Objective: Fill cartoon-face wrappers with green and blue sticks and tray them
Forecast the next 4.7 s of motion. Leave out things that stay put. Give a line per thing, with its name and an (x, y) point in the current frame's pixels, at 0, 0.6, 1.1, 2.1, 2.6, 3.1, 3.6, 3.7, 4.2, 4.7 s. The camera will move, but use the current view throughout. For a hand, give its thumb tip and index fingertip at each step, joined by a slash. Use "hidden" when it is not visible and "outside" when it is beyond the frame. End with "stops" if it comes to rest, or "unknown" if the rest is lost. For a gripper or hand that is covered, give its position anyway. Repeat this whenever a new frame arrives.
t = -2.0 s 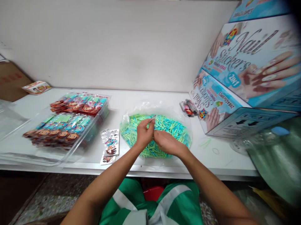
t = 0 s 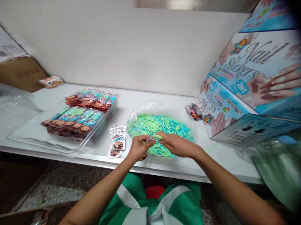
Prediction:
cartoon-face wrapper: (147, 147) (147, 144) (148, 150) (149, 163) (151, 166) (151, 166) (152, 167) stops
bunch of green sticks: (158, 137) (156, 139) (157, 145) (155, 144) (156, 146) (157, 147) (157, 147) (157, 147) (158, 148) (158, 150)
left hand: (156, 141)/(154, 143) (153, 142)/(154, 143) (156, 148)/(155, 149) (157, 145)/(158, 148) (159, 147)/(158, 151) (160, 147)/(159, 152) (159, 147)/(159, 152) (159, 148)/(159, 153) (159, 148)/(160, 154) (160, 150)/(160, 155)
right hand: (160, 143)/(156, 138) (159, 145)/(156, 143) (161, 149)/(153, 135) (159, 140)/(158, 140) stops

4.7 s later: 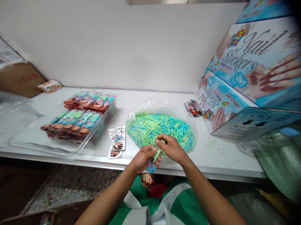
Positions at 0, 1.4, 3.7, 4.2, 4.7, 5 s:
cartoon-face wrapper: (150, 168) (143, 151) hidden hidden hidden hidden
cartoon-face wrapper: (119, 138) (119, 138) (116, 139) (116, 140) (143, 159) (141, 156)
bunch of green sticks: (157, 148) (149, 136) hidden hidden hidden hidden
left hand: (158, 148)/(159, 153) (149, 140)/(150, 142) (116, 134)/(108, 133) (114, 131)/(114, 132) (143, 140)/(145, 141) (145, 142)/(145, 145)
right hand: (157, 141)/(155, 141) (155, 138)/(155, 140) (161, 134)/(158, 134) (165, 138)/(164, 139) (146, 148)/(148, 152) (153, 125)/(155, 128)

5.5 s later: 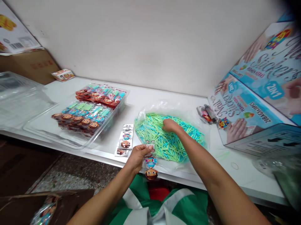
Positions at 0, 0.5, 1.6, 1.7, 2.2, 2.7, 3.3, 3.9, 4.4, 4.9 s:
cartoon-face wrapper: (150, 162) (157, 149) (166, 140) (166, 142) (163, 137) (161, 134) (165, 154) (161, 159) (160, 151) (159, 159)
bunch of green sticks: hidden (175, 123) (184, 133) (186, 134) (175, 141) (166, 143) (177, 141) (177, 142) (171, 147) (173, 147)
left hand: (153, 146)/(152, 150) (158, 135)/(157, 136) (170, 128)/(167, 131) (171, 130)/(168, 133) (170, 138)/(169, 137) (164, 130)/(162, 134) (172, 146)/(172, 147) (172, 151)/(166, 152) (169, 150)/(166, 152) (171, 153)/(165, 156)
right hand: (163, 128)/(164, 127) (174, 126)/(174, 127) (185, 128)/(180, 131) (186, 129)/(183, 133) (176, 139)/(167, 137) (172, 146)/(170, 148) (174, 142)/(178, 149) (177, 149)/(171, 139) (173, 154)/(168, 145) (175, 153)/(175, 154)

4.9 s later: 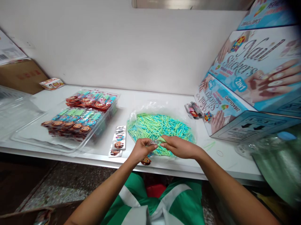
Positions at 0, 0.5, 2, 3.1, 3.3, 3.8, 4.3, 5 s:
cartoon-face wrapper: (149, 153) (149, 147) (151, 165) (153, 167) (154, 167) (154, 169) stops
bunch of green sticks: (161, 140) (159, 142) (156, 140) (158, 142) (158, 142) (158, 144) (159, 146) (159, 147)
left hand: (159, 146)/(154, 150) (156, 145)/(154, 148) (159, 146)/(161, 149) (161, 147)/(161, 151) (161, 147)/(161, 151) (161, 148)/(162, 152) stops
right hand: (162, 145)/(163, 147) (160, 147)/(155, 142) (159, 139)/(158, 141) (161, 141)/(161, 142) (162, 141)/(160, 138) (162, 142)/(161, 143) (160, 141)/(159, 142) (161, 141)/(158, 140)

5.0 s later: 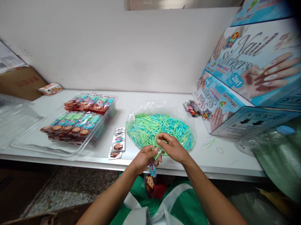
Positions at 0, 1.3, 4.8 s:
left hand: (159, 148)/(161, 153) (159, 148)/(161, 154) (113, 135)/(110, 137)
right hand: (158, 141)/(155, 140) (163, 129)/(162, 131) (165, 138)/(165, 142)

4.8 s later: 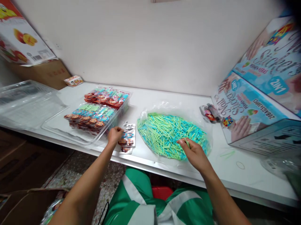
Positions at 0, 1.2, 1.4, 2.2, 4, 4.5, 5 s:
cartoon-face wrapper: (127, 135) (153, 156) (152, 159) (156, 132) (162, 139) (162, 140) (147, 146)
bunch of green sticks: hidden hidden hidden (177, 126) (172, 135) (169, 138) (170, 143)
left hand: (125, 130)/(122, 131) (158, 146)/(157, 149) (156, 145)/(157, 148) (159, 124)/(158, 125) (166, 140)/(162, 138) (167, 142)/(166, 140) (170, 145)/(170, 145)
right hand: (180, 142)/(179, 146) (163, 127)/(164, 125) (164, 128)/(164, 127) (176, 128)/(175, 130) (175, 140)/(177, 141) (175, 145)/(172, 139) (179, 147)/(164, 131)

